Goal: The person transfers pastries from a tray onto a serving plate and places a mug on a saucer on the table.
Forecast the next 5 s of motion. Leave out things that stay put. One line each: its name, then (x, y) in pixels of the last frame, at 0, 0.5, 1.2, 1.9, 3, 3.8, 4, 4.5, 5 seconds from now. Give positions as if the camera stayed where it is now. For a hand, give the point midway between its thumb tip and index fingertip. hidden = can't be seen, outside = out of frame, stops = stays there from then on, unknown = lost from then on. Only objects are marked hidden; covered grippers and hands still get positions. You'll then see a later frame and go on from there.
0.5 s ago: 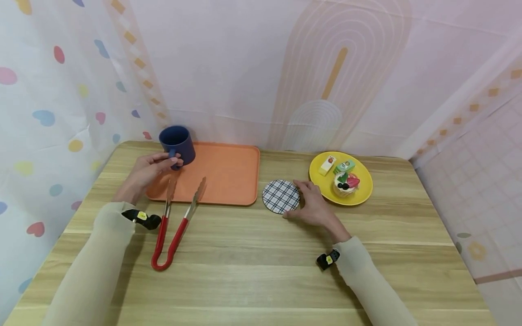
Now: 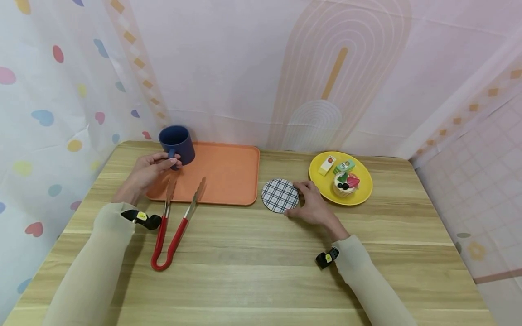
dark blue mug: (178, 146) (177, 145) (177, 145) (179, 141) (194, 145) (215, 153) (221, 155) (234, 157) (245, 161)
left hand: (168, 158) (167, 159) (165, 158) (167, 155) (182, 160) (201, 171) (206, 173) (218, 176) (229, 180)

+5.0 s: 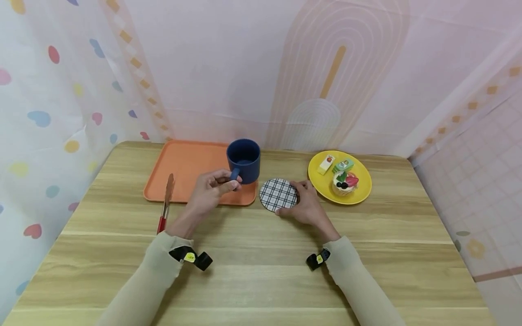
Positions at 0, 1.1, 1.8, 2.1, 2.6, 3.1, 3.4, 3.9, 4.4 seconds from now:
dark blue mug: (244, 161) (267, 171) (278, 179) (281, 182) stops
left hand: (228, 181) (251, 189) (260, 198) (262, 201) (264, 202) (263, 200) (258, 198) (244, 189) (227, 182)
right hand: (271, 195) (271, 194) (271, 195) (271, 196) (272, 196) (272, 198) (274, 198) (279, 195) (291, 190)

